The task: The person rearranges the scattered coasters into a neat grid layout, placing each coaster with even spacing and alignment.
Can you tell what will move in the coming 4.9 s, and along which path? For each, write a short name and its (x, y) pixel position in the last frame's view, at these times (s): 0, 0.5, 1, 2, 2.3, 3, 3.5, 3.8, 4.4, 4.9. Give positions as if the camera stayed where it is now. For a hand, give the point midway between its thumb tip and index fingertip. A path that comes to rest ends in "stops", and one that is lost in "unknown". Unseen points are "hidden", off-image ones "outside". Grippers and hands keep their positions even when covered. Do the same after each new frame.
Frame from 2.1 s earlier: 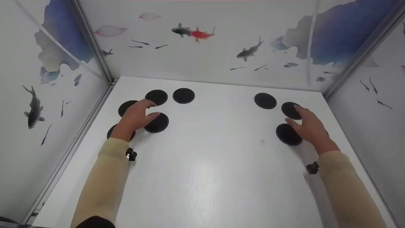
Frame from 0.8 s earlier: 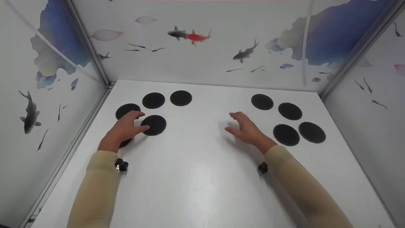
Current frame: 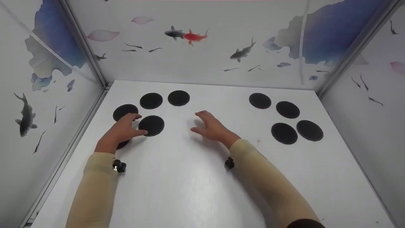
round black coaster: (151, 125) (151, 125) (151, 125) (152, 126) (151, 125) (152, 125) (153, 122) (156, 120) (164, 117) (171, 115)
left hand: (148, 125) (150, 126) (150, 127) (154, 128) (154, 127) (155, 129) (156, 126) (159, 124) (166, 119) (172, 118)
right hand: (197, 122) (178, 123) (165, 126) (160, 126) (159, 126) (158, 127) (160, 124) (163, 122) (172, 118) (178, 116)

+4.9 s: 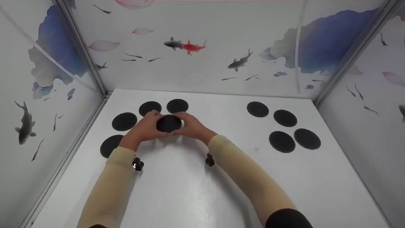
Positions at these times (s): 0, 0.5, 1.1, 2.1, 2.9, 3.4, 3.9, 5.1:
round black coaster: (169, 124) (176, 122) (183, 121) (189, 117) (192, 119) (194, 121) (195, 123) (195, 124)
left hand: (171, 126) (178, 124) (184, 122) (190, 120) (194, 121) (196, 124) (196, 125) (196, 127)
right hand: (176, 125) (183, 122) (190, 121) (195, 118) (199, 120) (200, 122) (201, 124) (199, 127)

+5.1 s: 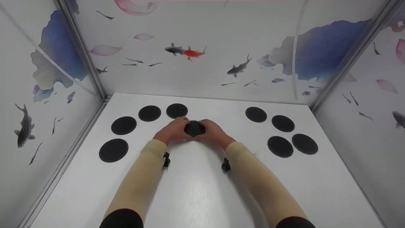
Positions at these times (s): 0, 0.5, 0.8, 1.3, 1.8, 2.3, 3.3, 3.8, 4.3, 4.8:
left hand: (195, 132) (195, 133) (196, 133) (195, 131) (200, 130) (215, 129) (260, 140) (275, 144) (281, 144) (280, 148)
right hand: (199, 131) (197, 132) (197, 132) (201, 130) (207, 127) (225, 128) (271, 137) (286, 144) (288, 146) (288, 149)

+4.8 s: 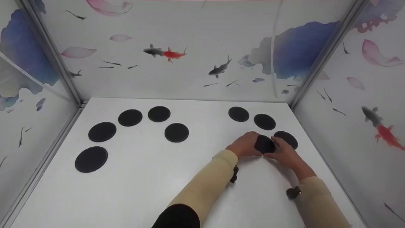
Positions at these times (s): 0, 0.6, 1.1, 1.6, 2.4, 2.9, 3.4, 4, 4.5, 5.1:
round black coaster: (265, 144) (265, 144) (264, 144) (263, 145) (259, 140) (251, 136) (241, 132) (230, 129) (220, 127) (211, 125)
left hand: (263, 146) (263, 147) (263, 147) (262, 149) (257, 143) (249, 139) (241, 134) (229, 131) (219, 128) (210, 127)
right hand: (270, 146) (268, 146) (267, 147) (267, 146) (264, 142) (256, 138) (247, 133) (234, 131) (224, 128) (216, 126)

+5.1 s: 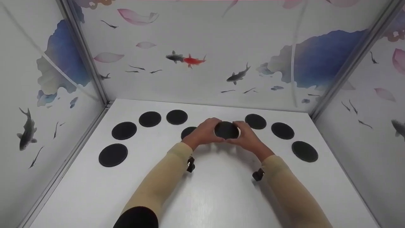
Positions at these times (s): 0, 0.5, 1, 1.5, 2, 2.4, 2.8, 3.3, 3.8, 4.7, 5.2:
round black coaster: (227, 130) (221, 129) (218, 128) (217, 129) (217, 132) (217, 134) stops
left hand: (226, 132) (221, 131) (218, 130) (217, 131) (217, 134) (216, 136) (217, 137) stops
right hand: (231, 132) (226, 131) (223, 130) (222, 130) (223, 133) (222, 135) stops

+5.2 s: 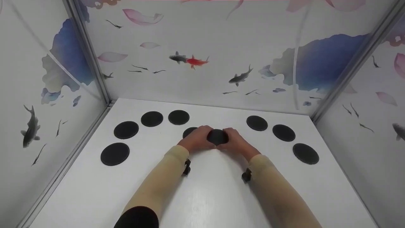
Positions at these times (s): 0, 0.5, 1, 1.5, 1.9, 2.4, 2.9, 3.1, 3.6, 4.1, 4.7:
left hand: (218, 141) (218, 141) (220, 138) (238, 139) (262, 142) (281, 148) (290, 152) (292, 153) (297, 155) (301, 157) (300, 154)
right hand: (222, 139) (221, 140) (226, 138) (248, 139) (273, 141) (295, 146) (306, 151) (308, 153) stops

